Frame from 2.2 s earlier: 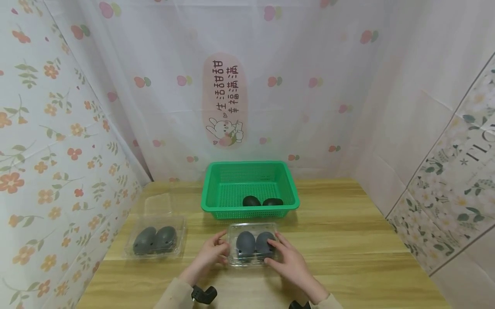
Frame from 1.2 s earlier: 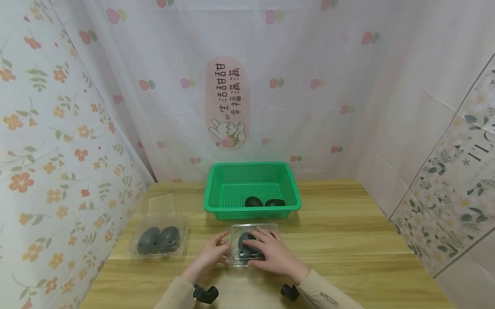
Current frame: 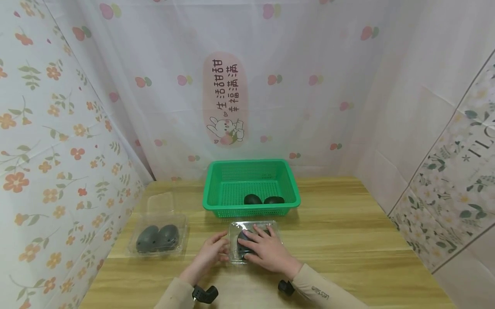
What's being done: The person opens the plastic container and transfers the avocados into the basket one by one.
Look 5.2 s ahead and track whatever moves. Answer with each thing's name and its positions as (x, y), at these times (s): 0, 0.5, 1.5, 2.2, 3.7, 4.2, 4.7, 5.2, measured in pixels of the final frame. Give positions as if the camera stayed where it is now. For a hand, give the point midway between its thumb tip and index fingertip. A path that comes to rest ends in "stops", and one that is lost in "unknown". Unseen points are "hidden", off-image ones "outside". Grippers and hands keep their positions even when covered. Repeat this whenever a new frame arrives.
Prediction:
right hand: (244, 249) (244, 248) (246, 239) (247, 233) (249, 224) (257, 214) (267, 216) (272, 216)

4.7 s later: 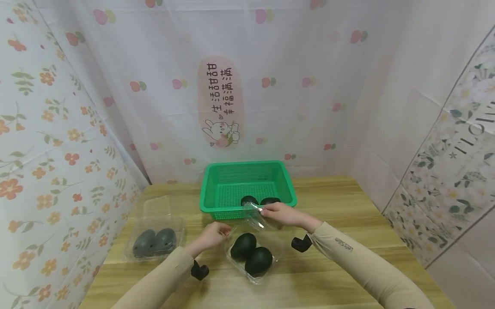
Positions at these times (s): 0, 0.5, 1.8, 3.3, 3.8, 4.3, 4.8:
left hand: (231, 235) (232, 233) (233, 225) (218, 232) (217, 242) (217, 239) (217, 238)
right hand: (264, 216) (269, 216) (288, 239) (295, 247) (294, 244) (292, 243) (289, 227)

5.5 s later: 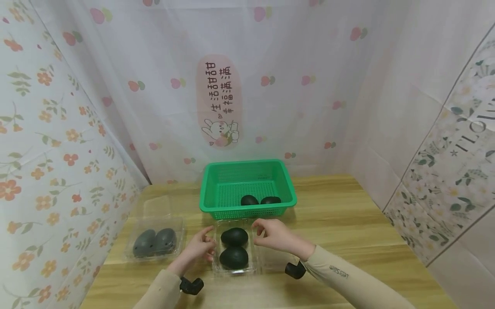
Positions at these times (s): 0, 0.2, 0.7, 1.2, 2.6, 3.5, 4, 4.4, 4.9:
right hand: (255, 236) (247, 242) (237, 248) (231, 253) (226, 258) (227, 256) (228, 253) (229, 253) (231, 250)

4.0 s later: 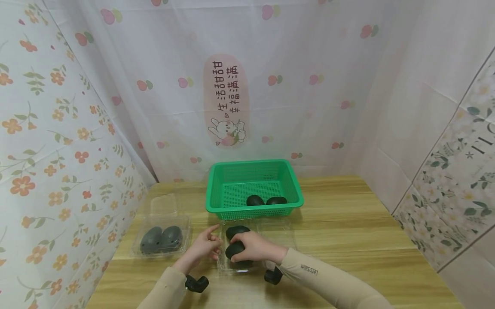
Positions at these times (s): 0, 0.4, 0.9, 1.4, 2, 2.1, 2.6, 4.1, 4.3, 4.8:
dark green avocado: (239, 252) (240, 252) (242, 250) (245, 244) (247, 233) (247, 233) (249, 225) (245, 203) (245, 201) (243, 195)
right hand: (233, 253) (234, 252) (236, 249) (240, 243) (241, 232) (242, 231) (243, 223) (241, 199) (240, 196) (238, 190)

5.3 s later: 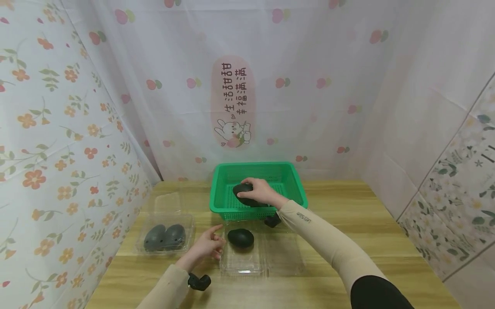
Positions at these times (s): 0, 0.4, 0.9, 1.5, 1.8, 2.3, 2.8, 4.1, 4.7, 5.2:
right hand: (241, 189) (241, 191) (241, 191) (240, 194) (241, 196) (241, 197) (240, 199) (241, 203) stops

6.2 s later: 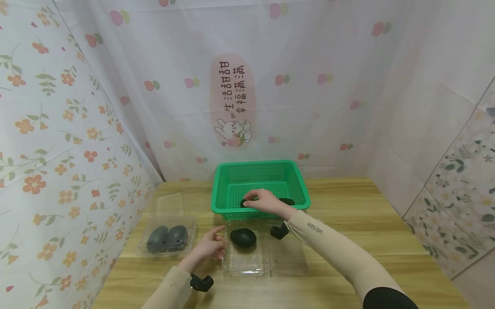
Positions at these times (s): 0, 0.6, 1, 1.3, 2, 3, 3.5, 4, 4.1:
right hand: (246, 202) (241, 227) (239, 233) (239, 235) (237, 241) (237, 239) (238, 236) (240, 232) (241, 231)

